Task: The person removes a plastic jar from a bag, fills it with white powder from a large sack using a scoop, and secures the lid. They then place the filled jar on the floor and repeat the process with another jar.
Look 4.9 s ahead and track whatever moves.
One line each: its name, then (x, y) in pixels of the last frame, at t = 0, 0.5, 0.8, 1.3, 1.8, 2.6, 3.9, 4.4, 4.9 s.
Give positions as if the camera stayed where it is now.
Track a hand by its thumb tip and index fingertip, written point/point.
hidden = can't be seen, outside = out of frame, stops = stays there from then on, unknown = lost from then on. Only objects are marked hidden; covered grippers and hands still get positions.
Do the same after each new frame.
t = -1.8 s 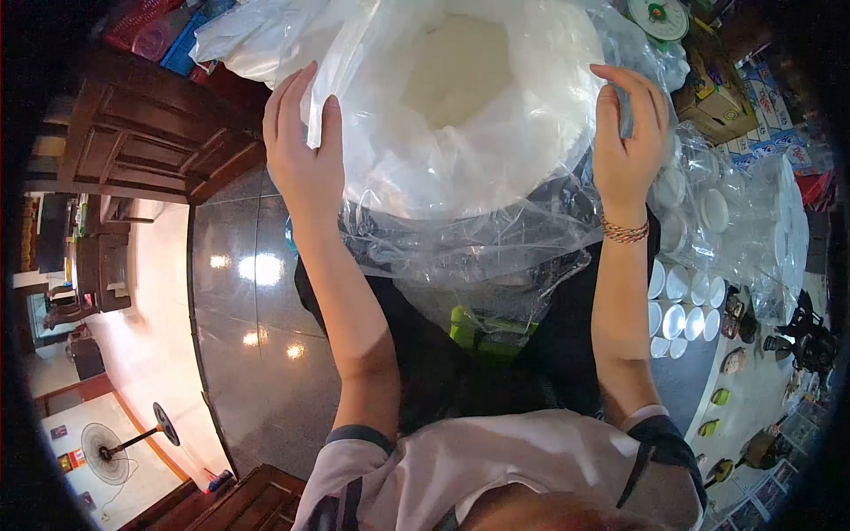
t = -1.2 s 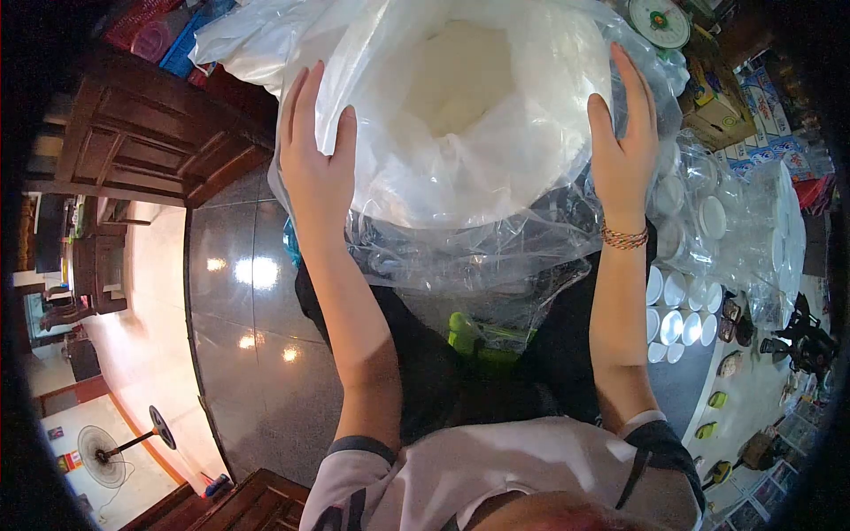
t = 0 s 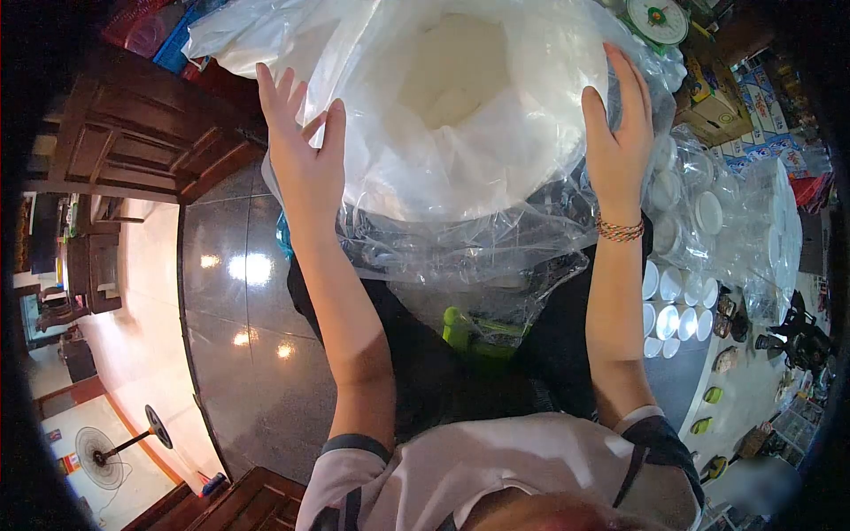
large plastic-lined sack of white powder: (452, 106) (451, 106) (453, 106) (454, 106) (454, 93) (437, 88) (439, 110) (449, 108) (451, 115)
left hand: (341, 103)/(265, 65) (337, 103)/(288, 66) (340, 102)/(298, 64) (343, 102)/(308, 64) (380, 52)/outside outside (423, 25)/outside (428, 13)/(424, 12) outside/(428, 5)
right hand: (593, 91)/(608, 49) (591, 91)/(606, 52) (591, 91)/(605, 52) (591, 92)/(606, 55) (598, 35)/outside (547, 12)/(544, 19) (504, 52)/(524, 4) (517, 23)/(519, 27) (507, 4)/(492, 19)

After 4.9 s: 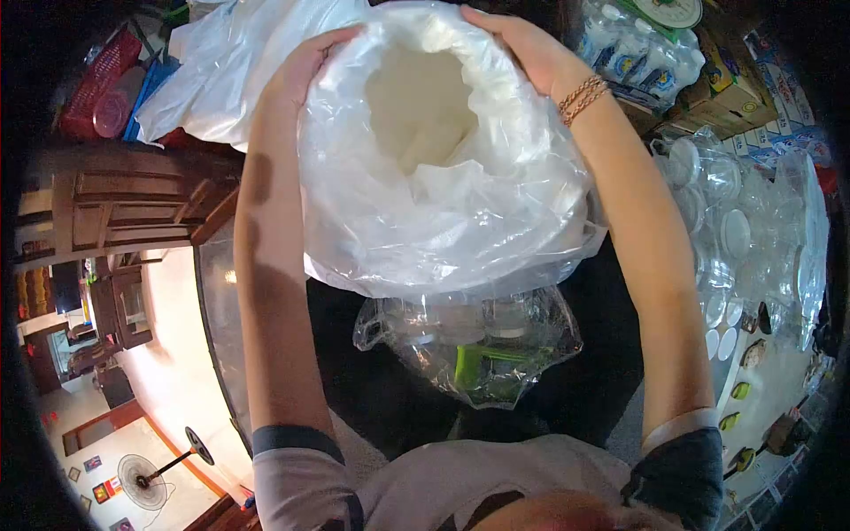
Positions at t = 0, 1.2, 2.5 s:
large plastic-lined sack of white powder: (436, 146) (410, 156) (405, 148)
left hand: (356, 30)/(368, 37) (246, 243)/(258, 238) (246, 247)/(261, 227)
right hand: (463, 16)/(451, 37) (623, 129)/(592, 113) (599, 153)/(573, 136)

